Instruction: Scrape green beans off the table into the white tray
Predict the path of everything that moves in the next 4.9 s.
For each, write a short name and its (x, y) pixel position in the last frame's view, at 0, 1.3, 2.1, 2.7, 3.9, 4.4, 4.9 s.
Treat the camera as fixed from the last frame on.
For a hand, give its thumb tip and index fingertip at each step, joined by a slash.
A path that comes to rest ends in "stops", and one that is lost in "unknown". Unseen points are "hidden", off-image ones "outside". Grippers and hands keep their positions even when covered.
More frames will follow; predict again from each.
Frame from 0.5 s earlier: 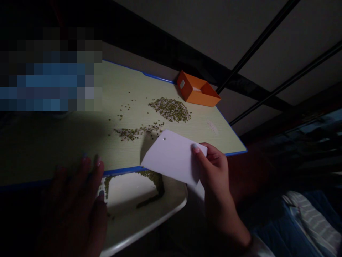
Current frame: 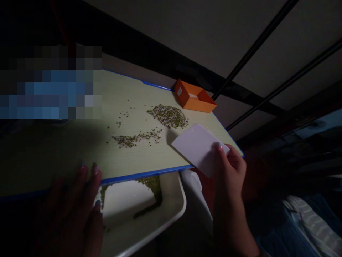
white plastic scraper: (199, 148) (182, 145) (185, 143) (182, 143) (172, 133) (170, 135) (162, 150)
right hand: (217, 145)/(214, 151) (200, 139)/(197, 146) (201, 137)/(199, 142) (198, 136)/(196, 143) (187, 127)/(190, 134) (185, 128)/(189, 135) (176, 136)/(181, 144)

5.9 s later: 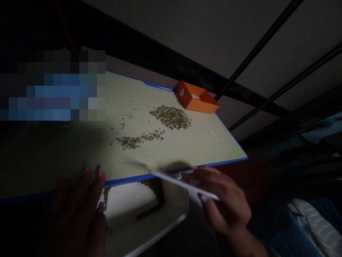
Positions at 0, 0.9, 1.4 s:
white plastic scraper: (183, 184) (149, 159) (149, 153)
right hand: (200, 192)/(190, 189) (165, 184)/(157, 173) (160, 178)/(155, 166)

